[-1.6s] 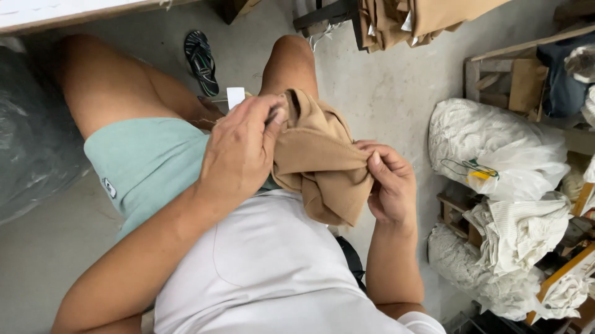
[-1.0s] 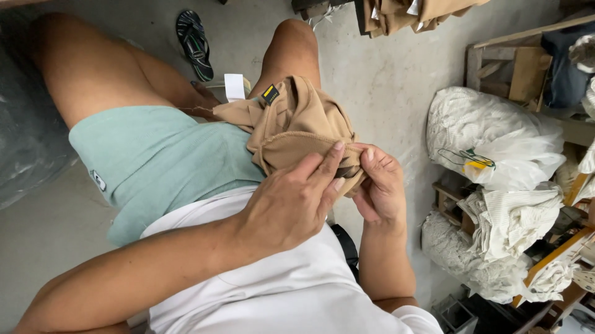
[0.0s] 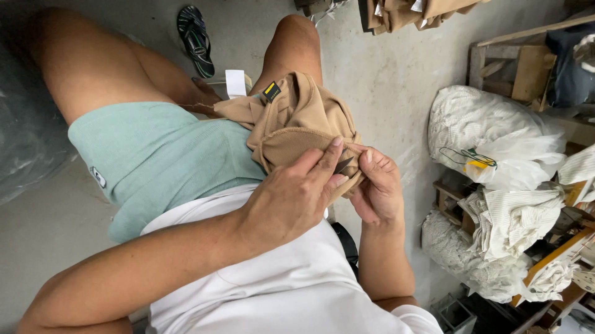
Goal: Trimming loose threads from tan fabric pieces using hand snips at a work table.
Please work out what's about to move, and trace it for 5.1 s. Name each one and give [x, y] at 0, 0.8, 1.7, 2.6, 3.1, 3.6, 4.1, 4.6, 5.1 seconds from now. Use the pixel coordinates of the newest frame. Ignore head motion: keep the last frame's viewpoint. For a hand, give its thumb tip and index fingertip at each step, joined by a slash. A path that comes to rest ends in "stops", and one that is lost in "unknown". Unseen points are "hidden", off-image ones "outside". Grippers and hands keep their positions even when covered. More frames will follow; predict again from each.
tan fabric garment with tags: [299, 125] [301, 126] [302, 126] [307, 124] [321, 139] [309, 112] [312, 108] stops
blue-handled thread snips: [341, 167] [340, 166] [340, 171] [324, 152] [283, 132] [329, 147] [325, 146] stops
left hand: [344, 179]/[340, 137] [341, 180]/[341, 139] [342, 182]/[345, 142] [323, 162]/[332, 134] [307, 139]/[310, 111] [329, 158]/[313, 156] [341, 152]/[360, 136] [337, 158]/[311, 158] [331, 148]/[326, 158]
right hand: [364, 155]/[338, 144] [350, 163]/[345, 152] [340, 168]/[341, 156] [351, 163]/[348, 163] [358, 161]/[351, 162] [346, 168]/[341, 171] [348, 166]/[341, 171] [348, 166]/[340, 172] [320, 164]/[328, 164]

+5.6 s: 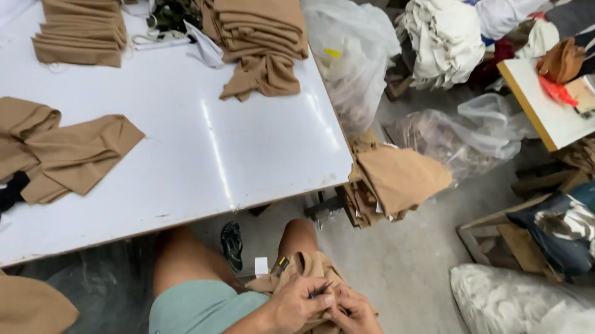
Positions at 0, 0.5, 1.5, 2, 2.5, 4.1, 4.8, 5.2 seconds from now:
tan fabric garment with tags: [307, 271] [316, 271] [308, 264] [310, 273] [309, 270] [305, 266] [305, 266] [319, 273]
blue-handled thread snips: [319, 290] [292, 269] [333, 293] [332, 302] [331, 295] [319, 287] [319, 286] [309, 283]
left hand: [336, 295]/[329, 309] [311, 269]/[313, 286] [325, 287]/[322, 284] [329, 306]/[321, 302] [335, 300]/[338, 295] [321, 296]/[327, 288] [322, 292]/[328, 288] [312, 289]/[316, 286]
right hand: [326, 307]/[327, 312] [330, 294]/[322, 282] [334, 295]/[334, 290] [336, 300]/[334, 305] [342, 295]/[338, 302] [336, 298]/[342, 311] unknown

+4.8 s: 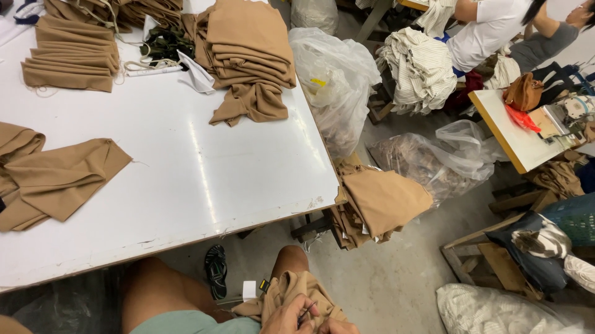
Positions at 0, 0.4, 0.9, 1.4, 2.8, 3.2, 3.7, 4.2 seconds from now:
tan fabric garment with tags: [291, 292] [305, 300] [305, 306] [299, 303] [316, 325] [316, 328] [313, 329] [314, 333]
blue-handled thread snips: [305, 314] [295, 311] [275, 307] [287, 330] [276, 296] [302, 310] [301, 305] [303, 314]
left hand: [308, 320]/[314, 315] [298, 317]/[302, 314] [285, 313]/[282, 309] [296, 332]/outside [292, 291]/[296, 283] [314, 312]/[323, 300] [318, 305]/[318, 308] [317, 315]/[317, 312]

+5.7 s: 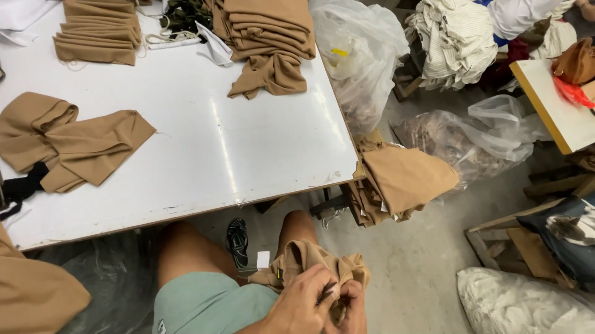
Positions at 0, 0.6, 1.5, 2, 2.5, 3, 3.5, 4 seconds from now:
tan fabric garment with tags: [319, 263] [318, 265] [328, 273] [322, 284] [320, 279] [332, 281] [334, 291] [334, 294]
blue-handled thread snips: [325, 293] [314, 285] [300, 276] [271, 260] [295, 305] [300, 266] [311, 264] [321, 264]
left hand: [337, 288]/[328, 294] [328, 280]/[320, 293] [318, 265]/[317, 281] [292, 256]/[290, 264] [311, 309]/[291, 318] [321, 261]/[326, 281] [334, 258]/[340, 278] [341, 259]/[345, 277]
right hand: [323, 297]/[336, 296] [335, 294]/[337, 302] [337, 302]/[332, 310] [352, 305]/[347, 308] [344, 303]/[345, 315] [339, 313]/[338, 318] [348, 323]/[339, 317] [343, 319]/[339, 316]

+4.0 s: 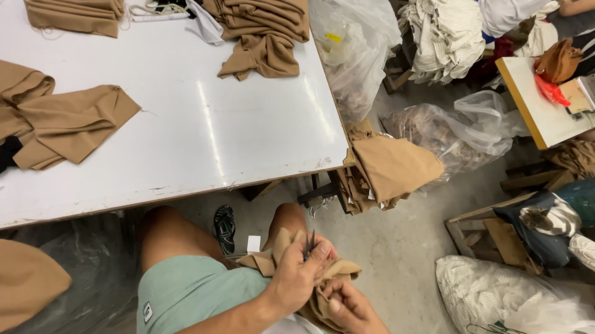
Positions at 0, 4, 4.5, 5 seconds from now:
tan fabric garment with tags: [321, 276] [312, 267] [324, 274] [326, 272]
blue-handled thread snips: [309, 247] hidden [309, 303] [311, 277]
left hand: [329, 241]/[332, 259] [325, 312]/[306, 309] [295, 297]/[294, 300] [299, 297]/[295, 292]
right hand: [329, 300]/[324, 298] [341, 295]/[354, 311] [359, 303]/[344, 294] [355, 301]/[361, 310]

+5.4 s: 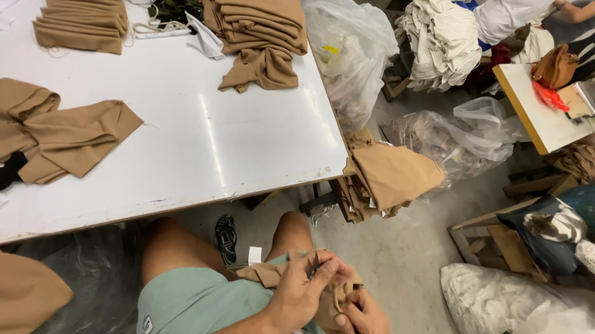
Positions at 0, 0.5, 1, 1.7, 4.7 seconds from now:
tan fabric garment with tags: [325, 295] [331, 297] [319, 275] [334, 294] [386, 284]
blue-handled thread snips: [312, 267] [283, 247] [348, 316] [318, 333] [295, 231]
left hand: [334, 256]/[341, 269] [303, 238]/[312, 246] [358, 321]/[373, 292] outside [285, 239]/[300, 228]
right hand: [337, 307]/[345, 318] [333, 278]/[323, 291] [365, 317]/[362, 320] [384, 327]/outside [472, 310]/[473, 261]

